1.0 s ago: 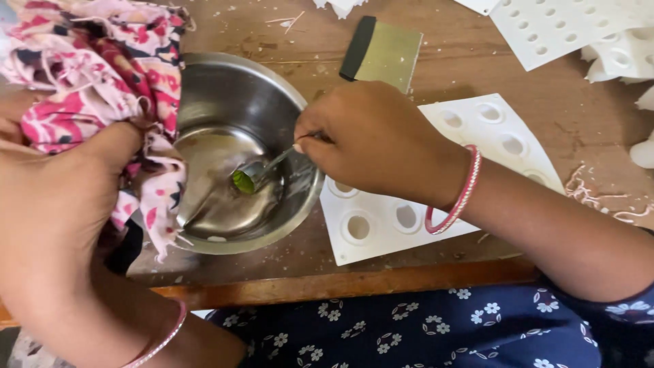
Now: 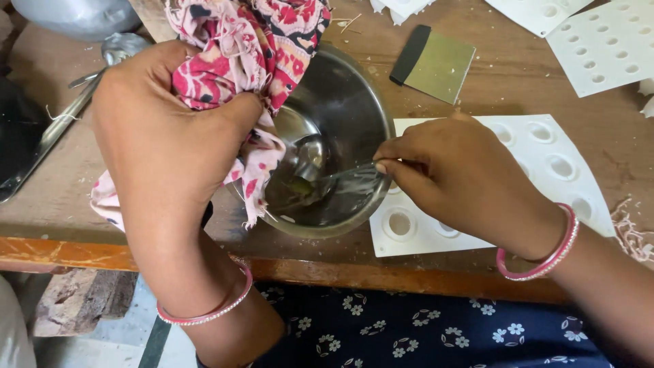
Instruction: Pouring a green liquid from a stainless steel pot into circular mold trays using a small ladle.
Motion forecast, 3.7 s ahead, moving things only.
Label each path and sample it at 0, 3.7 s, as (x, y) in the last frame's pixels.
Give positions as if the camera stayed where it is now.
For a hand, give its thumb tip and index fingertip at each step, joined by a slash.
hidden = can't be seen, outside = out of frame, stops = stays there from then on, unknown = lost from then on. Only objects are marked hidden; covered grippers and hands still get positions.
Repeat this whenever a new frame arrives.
small steel ladle with green cup: (342, 175) (557, 120)
right hand: (385, 166)/(382, 161) (631, 159)/(623, 148)

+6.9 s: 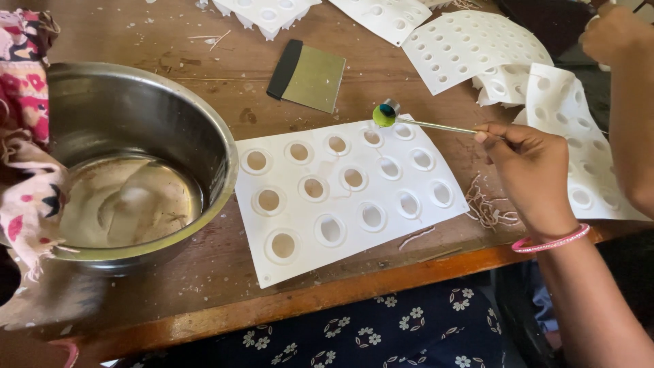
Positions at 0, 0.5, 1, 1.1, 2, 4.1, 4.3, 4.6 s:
stainless steel pot: hidden hidden (151, 168) (163, 170) (136, 194) hidden (147, 151) (151, 151)
small steel ladle with green cup: (431, 125) (426, 130) (408, 110) (368, 124) (268, 189) (413, 197) stops
pink patterned cloth: hidden hidden (18, 97) (32, 96) (31, 116) hidden (38, 144) (42, 141)
right hand: (480, 138)/(478, 131) (476, 142)/(474, 134) (470, 132)/(460, 128) (440, 134)/(431, 129) (330, 175)/(321, 171) (479, 205)/(473, 196) (472, 208)/(468, 196) (472, 209)/(467, 196)

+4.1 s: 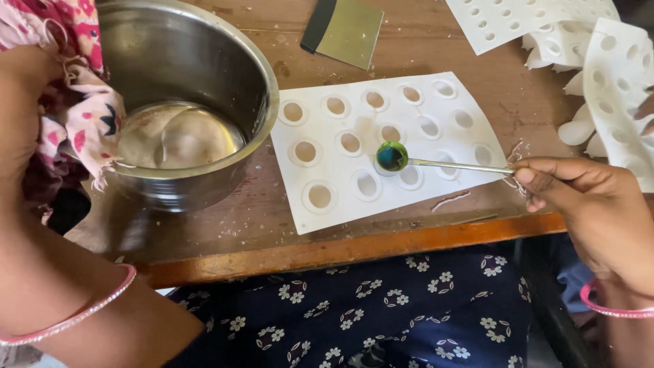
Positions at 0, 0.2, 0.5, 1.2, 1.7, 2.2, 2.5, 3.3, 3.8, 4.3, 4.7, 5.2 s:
stainless steel pot: hidden (177, 105) (180, 105) (185, 103) (186, 98) (183, 129) (181, 125) (192, 98) (176, 105) stops
small steel ladle with green cup: (450, 166) (445, 166) (446, 164) (438, 178) (438, 142) (228, 146) (244, 170) (385, 95) (451, 129) (443, 156) (440, 165) (437, 169)
pink patterned cloth: hidden (72, 91) (76, 88) (82, 90) (67, 44) (67, 20) (71, 23) (69, 23) (52, 49) (70, 96) stops
right hand: (524, 175)/(518, 166) (518, 177)/(513, 165) (518, 177)/(514, 164) (511, 194)/(509, 176) (516, 164)/(506, 151) (275, 151)/(270, 131) (299, 158)/(292, 146) (477, 101)/(466, 94) (525, 148)/(522, 139) (514, 171)/(511, 160) (510, 180)/(509, 165) (508, 185)/(506, 170)

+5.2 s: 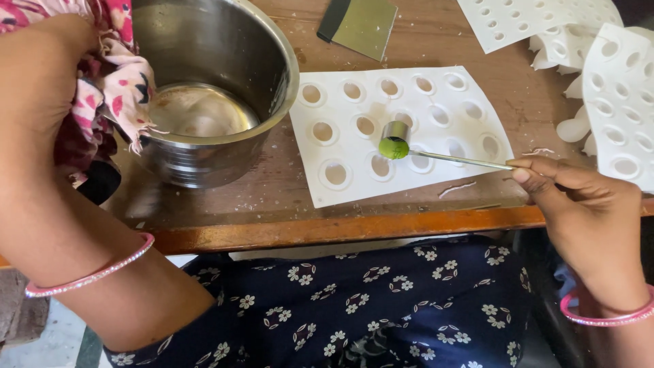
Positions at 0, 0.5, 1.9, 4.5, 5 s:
stainless steel pot: (200, 87) (197, 80) (215, 108) hidden hidden
small steel ladle with green cup: (450, 158) (443, 166) (268, 135) (459, 144) (446, 160)
pink patterned cloth: (107, 70) (96, 57) (136, 0) hidden hidden
left hand: (88, 34)/(107, 74) (82, 24)/(103, 70) (146, 49)/(100, 26) unknown
right hand: (521, 175)/(519, 161) (513, 183)/(512, 168) (320, 118)/(312, 117) (531, 155)/(531, 145) (516, 189)/(518, 175)

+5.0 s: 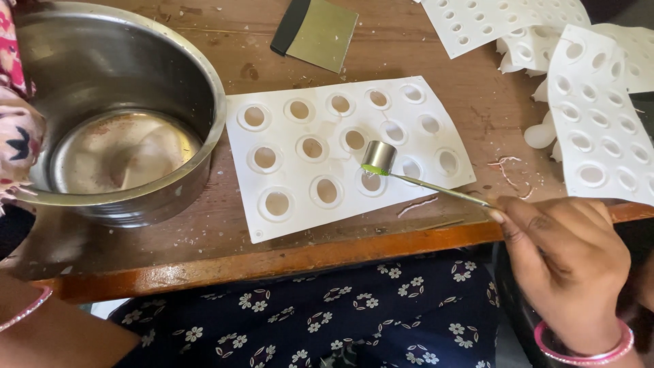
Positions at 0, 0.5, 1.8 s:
small steel ladle with green cup: (429, 186) (445, 153) (261, 161)
right hand: (504, 220)/(506, 206) (516, 189)/(514, 177) (334, 159)/(328, 152)

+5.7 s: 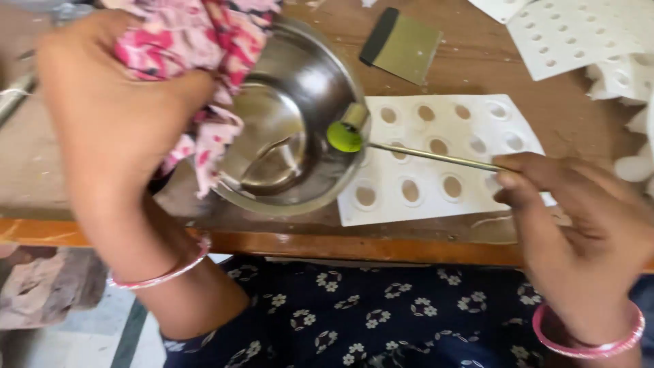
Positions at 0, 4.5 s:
stainless steel pot: (281, 121) (250, 112)
small steel ladle with green cup: (421, 154) (475, 125)
pink patterned cloth: (199, 56) (160, 45)
left hand: (194, 75)/(172, 71) (168, 74)/(155, 77)
right hand: (511, 179)/(509, 173) (557, 154)/(548, 146)

